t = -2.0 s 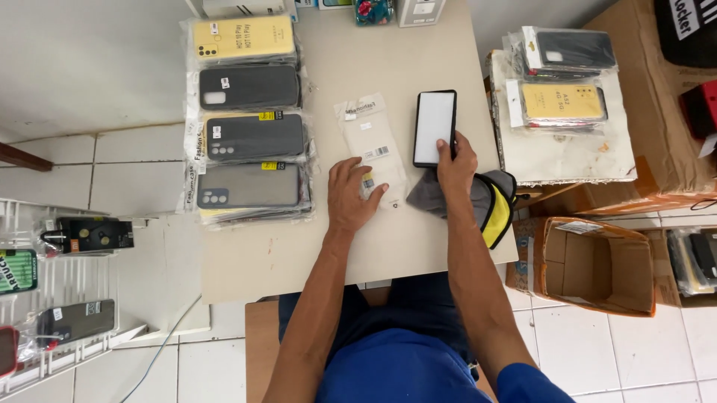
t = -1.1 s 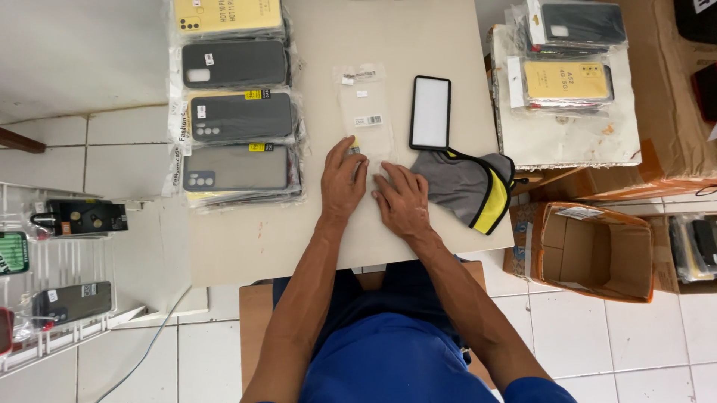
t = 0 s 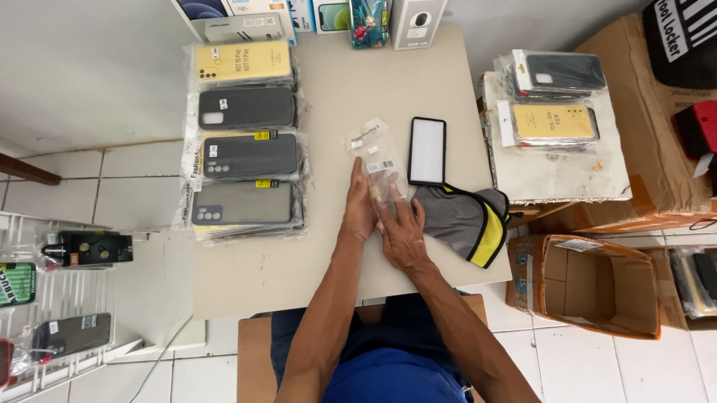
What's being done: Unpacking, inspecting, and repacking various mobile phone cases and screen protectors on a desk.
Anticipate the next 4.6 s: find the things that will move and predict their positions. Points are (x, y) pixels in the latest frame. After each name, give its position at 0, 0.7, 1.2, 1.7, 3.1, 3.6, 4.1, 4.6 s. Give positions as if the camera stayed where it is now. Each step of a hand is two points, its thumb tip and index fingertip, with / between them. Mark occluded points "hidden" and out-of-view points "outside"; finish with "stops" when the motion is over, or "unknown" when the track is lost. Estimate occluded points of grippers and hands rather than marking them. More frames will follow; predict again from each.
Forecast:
black phone case with white insert: (427, 151) (427, 151) (427, 151) (426, 152) (385, 213) (377, 204) (359, 166) (363, 162)
clear printed plastic sleeve with barcode: (381, 168) (364, 158) (361, 163) (359, 159) (355, 159) (352, 161) (355, 162) (360, 161)
left hand: (362, 176)/(358, 160) (364, 170)/(382, 154) (354, 164)/(377, 154) (351, 161)/(378, 151) (347, 162)/(375, 150) (328, 158)/(372, 148) (332, 156)/(378, 152) (350, 155)/(381, 155)
right hand: (377, 221)/(375, 198) (362, 242)/(362, 205) (415, 215)/(405, 201) (426, 167)/(450, 145) (406, 221)/(411, 205) (398, 244)/(409, 210) (371, 199)/(381, 174) (395, 173)/(397, 170)

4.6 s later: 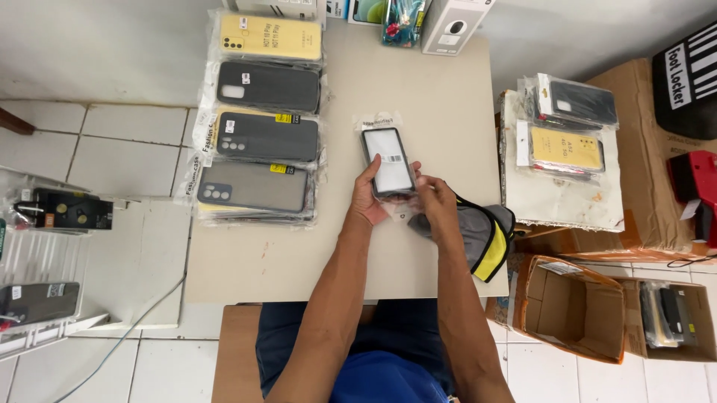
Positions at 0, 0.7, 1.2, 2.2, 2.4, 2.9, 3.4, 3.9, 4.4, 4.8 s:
left hand: (379, 153)/(408, 158) (380, 197)/(360, 177) (376, 203)/(350, 173) (378, 208)/(379, 204) (379, 205)/(379, 202) (377, 198)/(378, 196) (371, 194)/(362, 192) (370, 208)/(365, 196) (381, 199)/(364, 197) (381, 200)/(363, 196)
right hand: (419, 178)/(419, 176) (408, 189)/(410, 181) (414, 196)/(414, 180) (405, 212)/(404, 206) (411, 210)/(406, 207) (410, 201)/(408, 201) (410, 205)/(407, 203) (409, 211)/(406, 198) (420, 204)/(423, 189) (441, 216)/(442, 208)

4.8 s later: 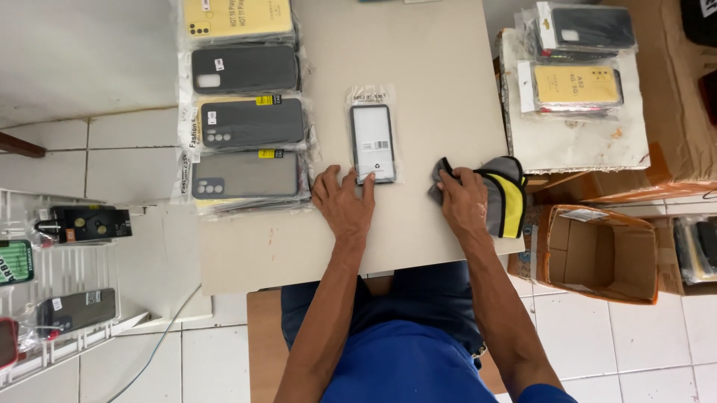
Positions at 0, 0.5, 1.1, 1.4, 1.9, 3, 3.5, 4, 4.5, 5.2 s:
grey and yellow cloth: (491, 197) (422, 177) (451, 173) (469, 177) (425, 169) (423, 151) (421, 124) (453, 139) stops
left hand: (372, 174)/(354, 173) (356, 182)/(353, 173) (354, 177)/(353, 173) (354, 178)/(353, 174) (355, 179)/(354, 175) (394, 198)/(382, 185) (394, 196)/(385, 173) (392, 197)/(386, 175) (366, 167)/(368, 153) (367, 173)/(374, 167)
right hand: (440, 182)/(440, 173) (363, 171)/(362, 161) (399, 172)/(399, 163) (424, 160)/(424, 152) (373, 172)/(370, 165) (366, 153)/(362, 152) (370, 102)/(370, 101) (412, 135)/(415, 143) (377, 173)/(383, 167) (390, 190)/(398, 168)

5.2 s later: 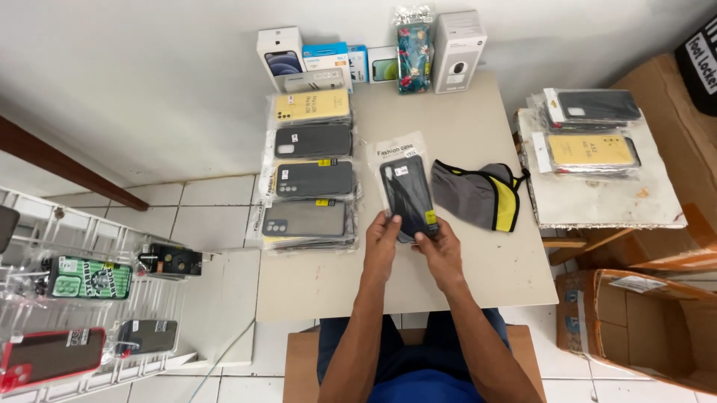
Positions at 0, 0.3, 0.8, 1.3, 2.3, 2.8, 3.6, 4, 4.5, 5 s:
black phone case with white insert: (408, 197) (386, 213) (336, 190) (308, 142) stops
clear printed plastic sleeve with barcode: (406, 189) (379, 207) (328, 189) (304, 142) stops
clear phone case with yellow card: (589, 151) (589, 151) (589, 151) (589, 151) (589, 151) (589, 151) (582, 162) (514, 183) (414, 201) (406, 205)
clear plastic sleeve with white header: (583, 151) (583, 151) (583, 151) (583, 151) (583, 151) (583, 151) (576, 161) (511, 182) (410, 196) (404, 199)
left hand: (398, 215)/(403, 210) (355, 212)/(350, 207) (303, 204)/(291, 198) (278, 154)/(268, 148) (329, 161)/(322, 149) (502, 185)/(506, 180) (559, 182)/(545, 162) (494, 194)/(475, 175) (410, 204)/(399, 192) (404, 230)/(393, 206)
right hand: (418, 233)/(425, 215) (406, 241)/(409, 215) (371, 204)/(377, 194) (332, 153)/(330, 140) (393, 193)/(390, 185) (565, 185)/(568, 181) (590, 165)/(635, 148) (530, 185)/(558, 177) (434, 228)/(426, 210) (404, 246)/(404, 224)

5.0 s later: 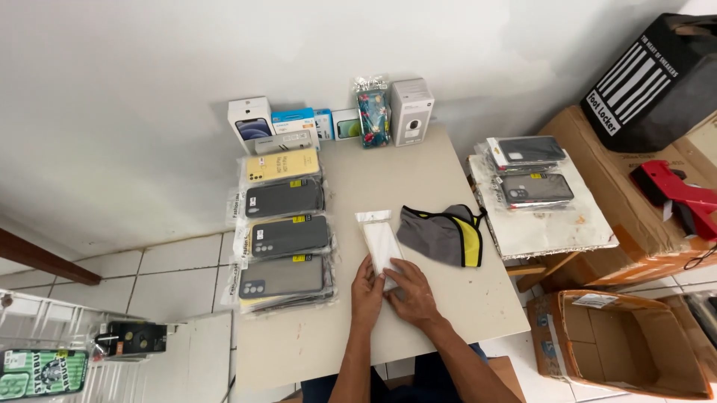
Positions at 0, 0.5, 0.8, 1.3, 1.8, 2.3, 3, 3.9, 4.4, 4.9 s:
clear phone case with yellow card: (383, 251) (399, 263) (406, 272) (406, 264) (412, 262) (408, 258) (385, 248) (380, 252) (378, 252) (386, 268)
clear plastic sleeve with white header: (381, 245) (400, 257) (411, 265) (413, 258) (419, 259) (411, 252) (384, 242) (378, 247) (375, 246) (382, 256)
white foam insert: (383, 251) (400, 264) (410, 271) (410, 262) (414, 262) (407, 258) (384, 248) (380, 252) (378, 251) (386, 267)
left hand: (384, 276)/(371, 253) (385, 281)/(381, 259) (392, 280)/(386, 264) (389, 278)/(370, 260) (387, 272)/(370, 257) (386, 283)/(375, 262) (377, 272)/(365, 265) (385, 280)/(366, 264) (381, 277)/(365, 265) (373, 261)/(367, 261)
right hand: (386, 291)/(384, 270) (414, 269)/(421, 251) (415, 266)/(424, 253) (413, 268)/(419, 266) (442, 246)/(438, 242) (407, 255)/(427, 241) (391, 284)/(391, 275) (396, 290)/(393, 288) (399, 284)/(394, 284) (403, 301)/(398, 305)

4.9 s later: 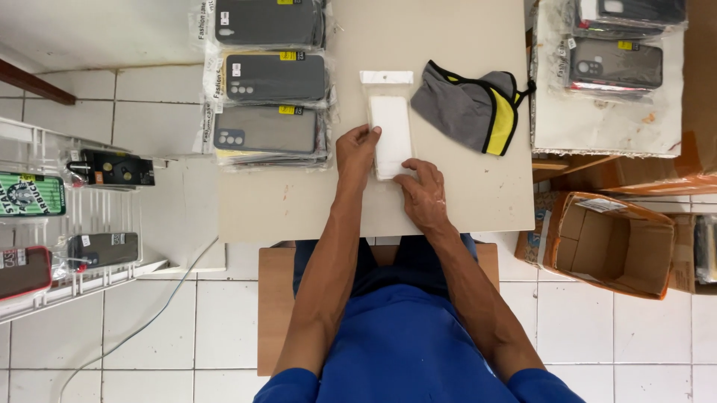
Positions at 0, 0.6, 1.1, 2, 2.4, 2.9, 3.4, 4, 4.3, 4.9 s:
clear phone case with yellow card: (391, 137) (412, 182) (437, 160) (401, 133) (397, 132) (391, 140) (400, 139) (399, 118) (405, 136) (419, 134)
clear plastic sleeve with white header: (389, 121) (389, 100) (387, 99) (379, 88) stops
white foam insert: (391, 137) (411, 180) (436, 158) (400, 133) (398, 132) (415, 118) (447, 121) (371, 111) stops
left hand: (376, 126)/(369, 125) (372, 92)/(373, 95) (383, 97)/(357, 84) (393, 169)/(390, 155) (393, 170)/(388, 153) (390, 173)/(393, 164) (400, 173)/(394, 172) (400, 179)/(392, 169) (404, 180)/(394, 174) (404, 177)/(394, 160)
right hand: (403, 179)/(396, 182) (434, 219)/(429, 219) (457, 204)/(456, 204) (418, 181)/(408, 172) (418, 181)/(408, 169) (423, 162)/(432, 138) (474, 142)/(504, 132) (388, 126)/(386, 107) (401, 156)/(420, 139) (428, 152)/(436, 140)

